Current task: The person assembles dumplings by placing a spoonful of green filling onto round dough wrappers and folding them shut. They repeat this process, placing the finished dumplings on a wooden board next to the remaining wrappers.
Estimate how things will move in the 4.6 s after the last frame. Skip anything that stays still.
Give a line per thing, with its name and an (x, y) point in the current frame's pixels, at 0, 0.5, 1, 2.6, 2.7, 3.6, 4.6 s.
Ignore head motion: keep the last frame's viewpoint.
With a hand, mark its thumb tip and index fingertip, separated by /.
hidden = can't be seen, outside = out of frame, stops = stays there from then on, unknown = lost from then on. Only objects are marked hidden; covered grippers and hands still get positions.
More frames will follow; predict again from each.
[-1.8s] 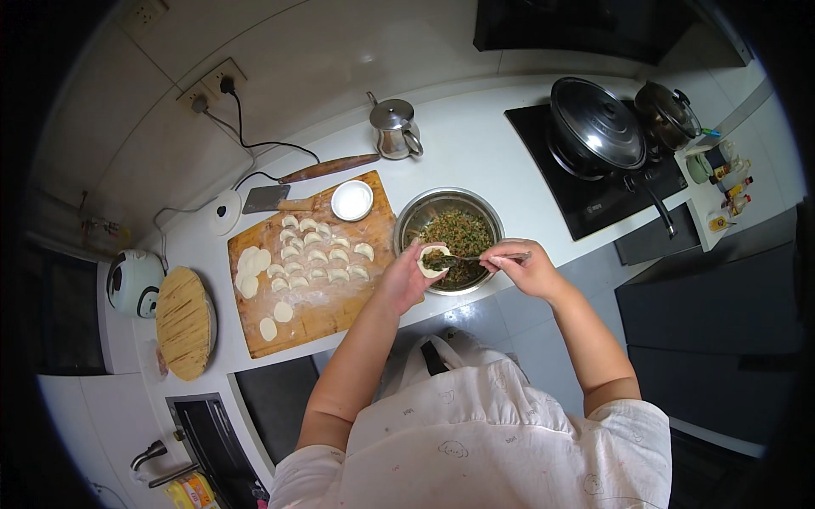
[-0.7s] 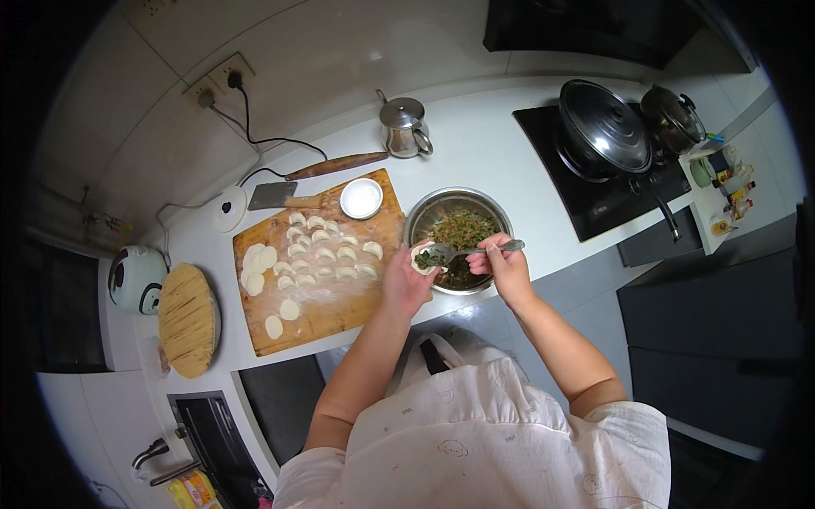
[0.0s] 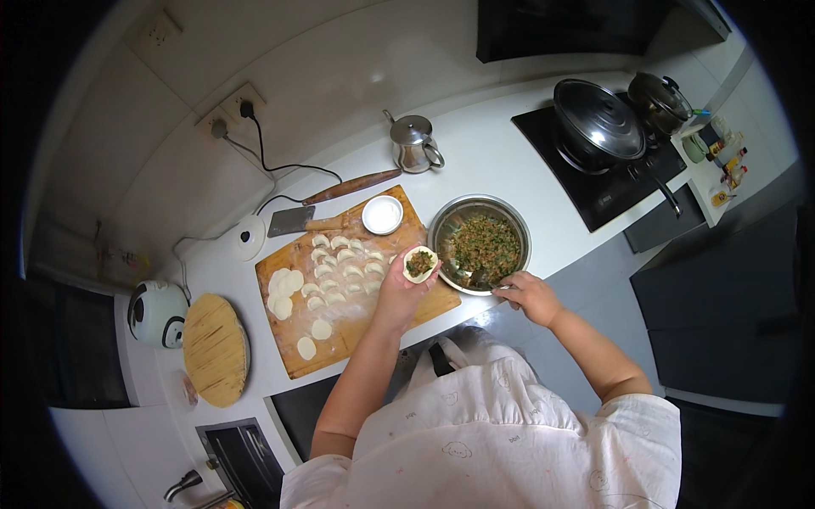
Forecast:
metal spoon: (495, 285) (507, 272) stops
round dough dumpling wrapper: (419, 263) (418, 282) (397, 286) (401, 284) (401, 284) (405, 296) (407, 304)
left hand: (434, 279)/(419, 245) (422, 290)/(420, 263) (399, 291)/(398, 270) (399, 285)/(403, 258) (399, 286)/(403, 258) (421, 303)/(413, 261) (416, 310)/(421, 281)
right hand: (516, 300)/(500, 290) (435, 300)/(429, 270) (418, 291)/(415, 273) (417, 288)/(412, 271) (417, 289)/(413, 273) (417, 297)/(414, 283) (412, 310)/(407, 290)

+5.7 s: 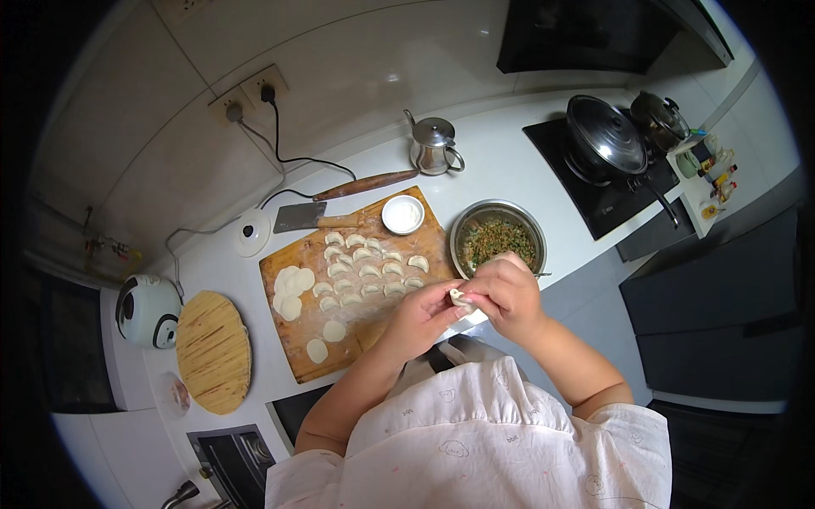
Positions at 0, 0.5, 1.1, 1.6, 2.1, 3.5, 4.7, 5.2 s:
round dough dumpling wrapper: (460, 299) (462, 304) (456, 305) (431, 271) (412, 295) (371, 312) stops
round dough dumpling wrapper: (334, 331) (334, 331) (334, 331) (334, 331) (334, 331) (329, 332) (410, 302) (435, 276)
left hand: (464, 309)/(471, 282) (464, 309)/(472, 299) (459, 305)/(464, 280) (422, 278)/(425, 253) (405, 302)/(413, 288) (307, 343)/(304, 335) (402, 295)/(411, 290) (418, 271)/(427, 263)
right hand: (465, 301)/(465, 284) (461, 305)/(458, 288) (461, 293)/(449, 273) (437, 281)/(433, 254) (411, 299)/(406, 295) (338, 329)/(333, 324) (415, 293)/(419, 295) (446, 275)/(444, 275)

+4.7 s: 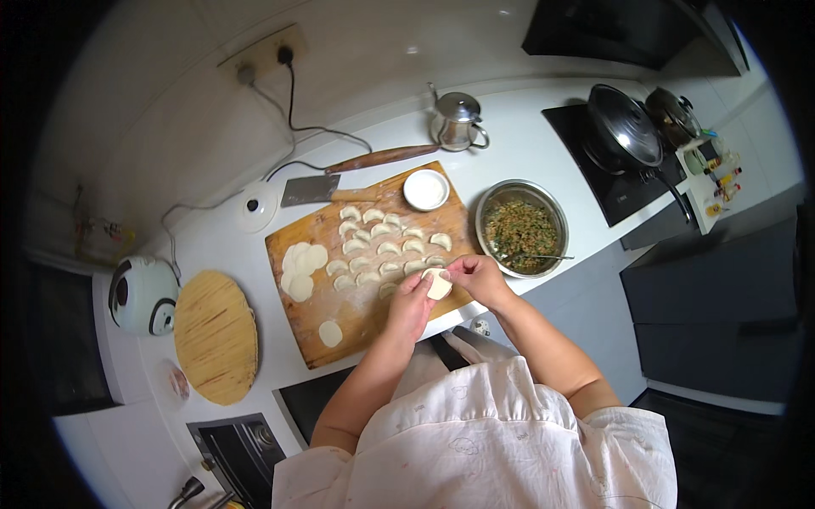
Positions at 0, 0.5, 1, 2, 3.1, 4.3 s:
round dough dumpling wrapper: (437, 282) (467, 256) (487, 256) (477, 265) (484, 261) (486, 279)
left hand: (427, 274)/(436, 269) (447, 249)/(455, 241) (467, 249)/(465, 239) (467, 261)/(465, 254) (470, 248)/(471, 243) (473, 261)/(473, 258)
right hand: (443, 273)/(446, 275) (475, 254)/(473, 254) (490, 242)/(486, 244) (486, 249)/(479, 251) (487, 245)/(480, 246) (496, 248)/(488, 244)

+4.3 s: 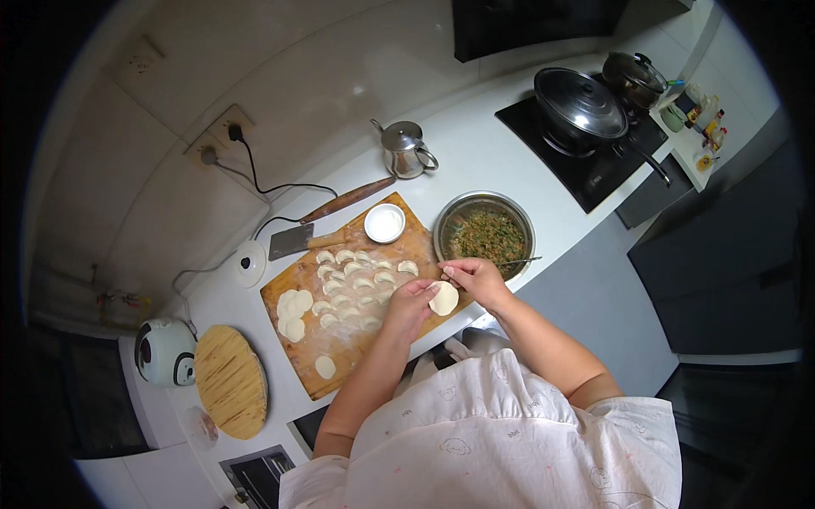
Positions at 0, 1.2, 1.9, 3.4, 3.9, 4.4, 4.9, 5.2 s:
metal spoon: (513, 262) (491, 250) (513, 263) (513, 255) (509, 256) (498, 266) (518, 241) (509, 262)
round dough dumpling wrapper: (443, 298) (427, 298) (443, 295) (449, 289) (471, 257) (466, 250) stops
left hand: (431, 282)/(433, 279) (419, 295)/(423, 283) (439, 294)/(440, 283) (443, 287)/(446, 275) (446, 250)/(466, 241) (432, 248)/(461, 237) stops
right hand: (449, 267)/(444, 264) (502, 255)/(496, 250) (524, 271)/(519, 267) (535, 246)/(522, 250) (522, 264)/(513, 258) (519, 287)/(509, 276) (539, 253)/(530, 246) (529, 281)/(520, 272)

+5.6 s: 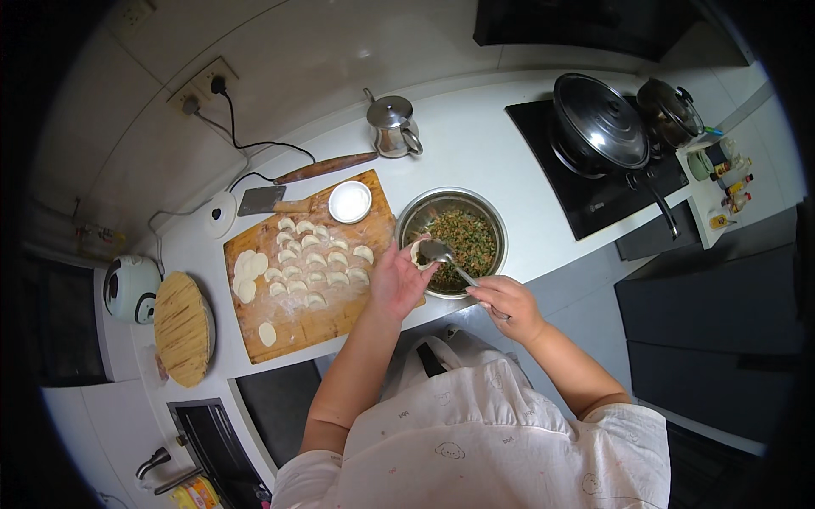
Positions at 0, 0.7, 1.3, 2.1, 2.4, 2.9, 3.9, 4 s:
metal spoon: (465, 276) (473, 272) (469, 268) (451, 261) (467, 285) (466, 296) (446, 322) (446, 322)
round dough dumpling wrapper: (425, 253) (426, 259) (418, 271) (402, 268) (375, 261) (358, 272) (342, 292) (343, 292)
left hand: (393, 239)/(428, 235) (392, 240)/(428, 239) (391, 245)/(426, 251) (375, 248)/(407, 248) (378, 269)/(378, 244) (368, 288)/(359, 252) (339, 299)/(342, 271) (340, 299)/(342, 271)
right hand: (484, 303)/(473, 292) (498, 281)/(487, 276) (493, 268)/(483, 269) (478, 251)/(468, 255) (481, 302)/(469, 295) (491, 297)/(473, 281) (366, 306)/(369, 290) (367, 307)/(369, 292)

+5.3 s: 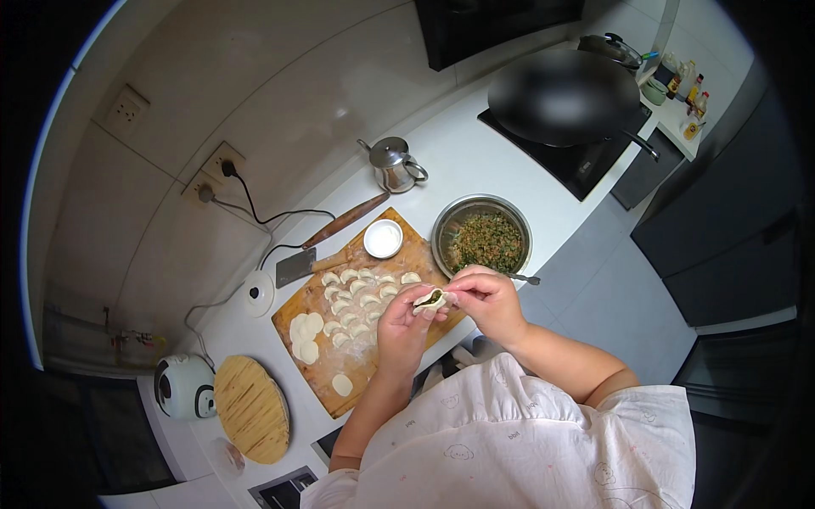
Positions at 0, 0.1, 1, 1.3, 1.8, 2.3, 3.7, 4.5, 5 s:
round dough dumpling wrapper: (430, 300) (429, 300) (422, 307) (428, 305) (431, 308) (428, 308) (433, 318) (441, 328) (430, 322)
left hand: (430, 307)/(428, 287) (429, 306)/(427, 286) (423, 311)/(421, 290) (423, 311)/(428, 285) (425, 314)/(427, 285) (433, 318)/(425, 282) (439, 323)/(434, 293) (443, 334)/(448, 312) (435, 324)/(439, 306)
right hand: (449, 299)/(447, 290) (450, 297)/(447, 287) (441, 306)/(437, 298) (447, 302)/(444, 292) (445, 304)/(441, 293) (442, 309)/(439, 295) (439, 319)/(434, 308) (435, 324)/(427, 314) (425, 318)/(417, 310)

